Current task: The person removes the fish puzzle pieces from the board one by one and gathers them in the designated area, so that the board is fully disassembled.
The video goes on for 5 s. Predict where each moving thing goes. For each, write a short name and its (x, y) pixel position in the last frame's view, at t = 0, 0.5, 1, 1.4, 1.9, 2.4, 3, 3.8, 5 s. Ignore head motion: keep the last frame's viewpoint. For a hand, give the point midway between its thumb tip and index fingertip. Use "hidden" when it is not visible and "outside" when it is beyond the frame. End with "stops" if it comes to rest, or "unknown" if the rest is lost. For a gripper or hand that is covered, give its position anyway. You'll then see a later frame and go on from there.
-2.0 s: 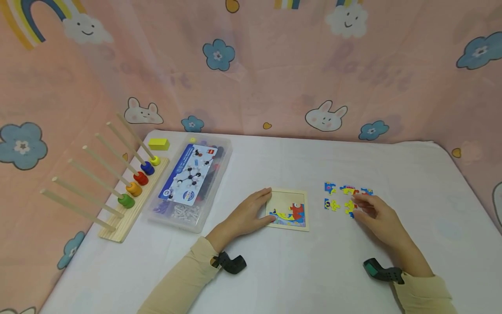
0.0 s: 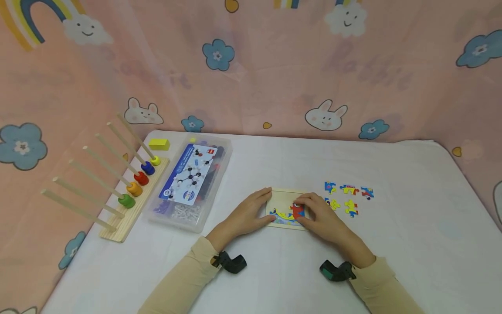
red fish-face puzzle piece: (297, 210) (297, 209) (297, 209) (297, 208) (304, 206) (337, 207) (368, 209) (369, 209) hidden
right hand: (301, 210) (302, 209) (303, 208) (304, 207) (310, 205) (340, 206) (374, 208) (374, 209) (355, 203)

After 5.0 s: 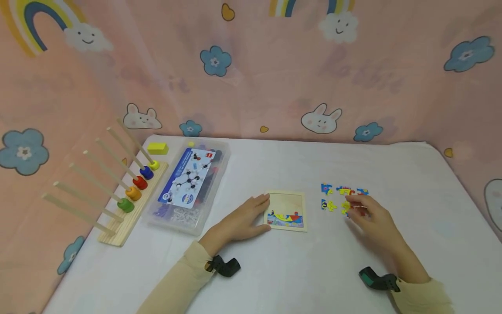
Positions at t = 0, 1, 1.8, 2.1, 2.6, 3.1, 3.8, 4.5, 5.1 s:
blue and yellow corner puzzle piece: (273, 218) (272, 219) (272, 218) (272, 218) (272, 217) (272, 216) (294, 216) (327, 224) (327, 224)
right hand: (351, 204) (280, 211) (279, 216) (279, 217) (279, 216) (279, 215) (300, 213) (333, 221) (333, 222)

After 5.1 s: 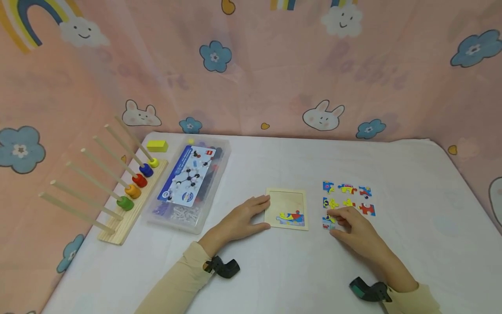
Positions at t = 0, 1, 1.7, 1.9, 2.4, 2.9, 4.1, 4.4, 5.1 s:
yellow and blue edge puzzle piece: (286, 218) (286, 218) (286, 218) (286, 218) (287, 219) (287, 218) (347, 224) (352, 227) (353, 226)
right hand: (335, 220) (305, 216) (290, 219) (289, 220) (291, 219) (291, 219) (350, 224) (355, 226) (356, 225)

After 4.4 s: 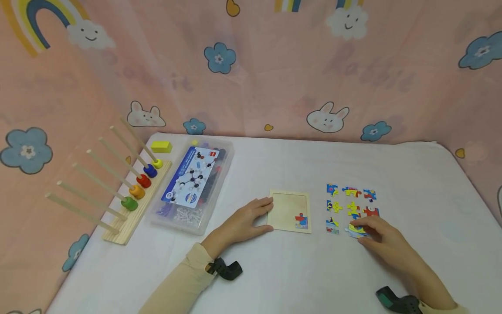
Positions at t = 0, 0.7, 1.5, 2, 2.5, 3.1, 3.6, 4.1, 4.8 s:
red and blue corner puzzle piece: (301, 222) (301, 222) (301, 222) (301, 222) (302, 221) (301, 220) (301, 220) (309, 216) (357, 225)
right hand: (359, 230) (360, 228) (349, 225) (317, 220) (305, 219) (307, 220) (307, 219) (316, 215) (358, 221)

